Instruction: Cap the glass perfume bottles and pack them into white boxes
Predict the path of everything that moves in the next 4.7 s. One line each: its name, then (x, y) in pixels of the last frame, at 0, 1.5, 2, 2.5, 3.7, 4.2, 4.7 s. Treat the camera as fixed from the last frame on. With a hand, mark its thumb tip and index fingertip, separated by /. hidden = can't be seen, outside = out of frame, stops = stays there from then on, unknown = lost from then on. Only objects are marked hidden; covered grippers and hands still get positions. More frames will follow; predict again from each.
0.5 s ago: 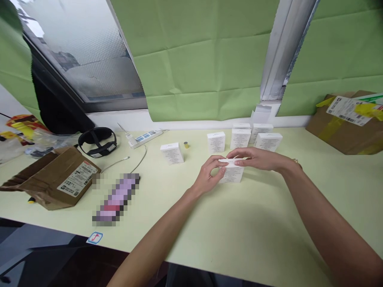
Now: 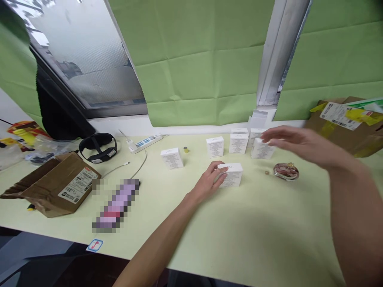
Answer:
white printed perfume box: (230, 175) (228, 160) (230, 156) stops
white perfume box with pink flower picture: hidden hidden (281, 140) (333, 152) (232, 195) (241, 204) (241, 200)
white folded cardboard insert: (259, 120) (259, 120) (259, 120) (259, 120) (285, 140) (284, 153) (305, 165)
left hand: (224, 177)/(230, 170) (222, 170)/(217, 155) (226, 161)/(224, 155) (224, 161)/(218, 152) (229, 181)/(224, 174) (232, 185)/(231, 184) (245, 227)/(241, 185)
right hand: (271, 144)/(263, 138) (263, 140)/(259, 130) (285, 143)/(288, 126) (358, 156)/(356, 135) (283, 136)/(292, 134) (295, 161)/(277, 155) (308, 158)/(325, 153)

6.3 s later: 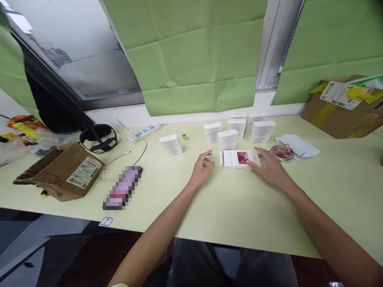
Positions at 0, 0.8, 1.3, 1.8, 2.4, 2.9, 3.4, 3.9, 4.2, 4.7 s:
white perfume box with pink flower picture: (240, 159) (240, 164) (240, 166) (240, 167) (239, 169) (240, 169) (239, 170) (237, 179) (237, 178) (229, 159)
left hand: (213, 163)/(212, 151) (225, 174)/(222, 154) (224, 176)/(222, 155) (223, 173)/(222, 158) (224, 176)/(222, 163) (223, 176)/(222, 159) (220, 169)/(222, 162) (224, 182)/(231, 169) (221, 180)/(232, 168) (222, 171)/(225, 159)
right hand: (248, 162)/(254, 147) (245, 173)/(244, 152) (246, 175)/(243, 153) (248, 172)/(245, 151) (248, 172)/(244, 152) (248, 172)/(245, 151) (248, 172)/(244, 152) (250, 181)/(240, 157) (251, 183)/(239, 157) (247, 165)/(245, 149)

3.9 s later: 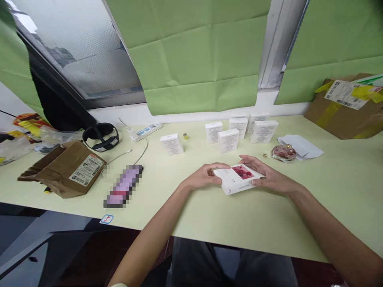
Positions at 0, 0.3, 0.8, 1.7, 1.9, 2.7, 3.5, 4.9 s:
white perfume box with pink flower picture: (238, 179) (238, 178) (230, 158) (235, 152) (236, 152) (234, 155) (222, 174) (218, 158)
white folded cardboard insert: (302, 147) (302, 147) (302, 147) (302, 147) (302, 147) (302, 147) (329, 121) (245, 122)
left hand: (225, 182)/(231, 169) (221, 179)/(233, 168) (223, 170)/(226, 159) (228, 173)/(233, 163) (230, 175)/(234, 163) (228, 178)/(233, 166) (224, 167)/(219, 154) (224, 166)/(222, 163)
right hand: (250, 181)/(241, 157) (252, 183)/(240, 157) (248, 165)/(246, 148) (242, 173)/(237, 161) (243, 172)/(239, 161) (253, 175)/(244, 156) (323, 127)/(324, 124) (248, 136)/(246, 121)

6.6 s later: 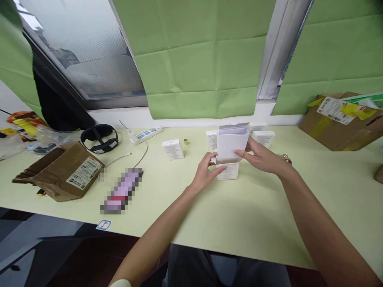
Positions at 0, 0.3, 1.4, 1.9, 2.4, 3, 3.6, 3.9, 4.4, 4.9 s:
white perfume box with pink flower picture: (228, 169) (228, 170) (229, 171) (227, 172) (227, 171) (226, 172) (210, 178) (209, 174) stops
white folded cardboard insert: (232, 142) (231, 144) (227, 152) (227, 152) (226, 160) (226, 162) hidden hidden hidden hidden
small gold cap: hidden hidden hidden hidden hidden hidden hidden hidden (264, 170) (257, 168)
left hand: (225, 167)/(221, 155) (226, 167)/(222, 156) (222, 165)/(223, 156) (222, 164)/(222, 156) (223, 166)/(222, 156) (221, 164)/(222, 155) (206, 163)/(204, 162) (199, 146)/(199, 144) (267, 176)/(262, 165) (255, 167)/(257, 161)
right hand: (236, 152)/(231, 137) (237, 154)/(230, 142) (234, 160)/(228, 154) (238, 150)/(234, 150) (231, 160)/(227, 161) (226, 159)/(225, 158) (263, 168)/(256, 165) (264, 168)/(254, 163) (271, 168)/(262, 158) (283, 165)/(285, 156)

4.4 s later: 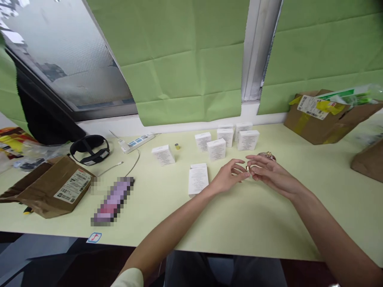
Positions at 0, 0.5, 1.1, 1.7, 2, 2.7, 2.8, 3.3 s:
round pink glass perfume bottle: (266, 159) (266, 159) (236, 171) (234, 173) (233, 174) stops
small gold cap: (248, 169) (240, 168) (228, 163) (232, 169) stops
left hand: (251, 175)/(247, 165) (239, 167)/(242, 161) (229, 164)/(231, 158) (232, 170)/(236, 165) (230, 170)/(237, 165) (231, 170)/(238, 166) stops
right hand: (254, 167)/(247, 158) (269, 163)/(271, 153) (238, 174)/(235, 168) (235, 177)/(231, 171) (236, 177)/(230, 168) stops

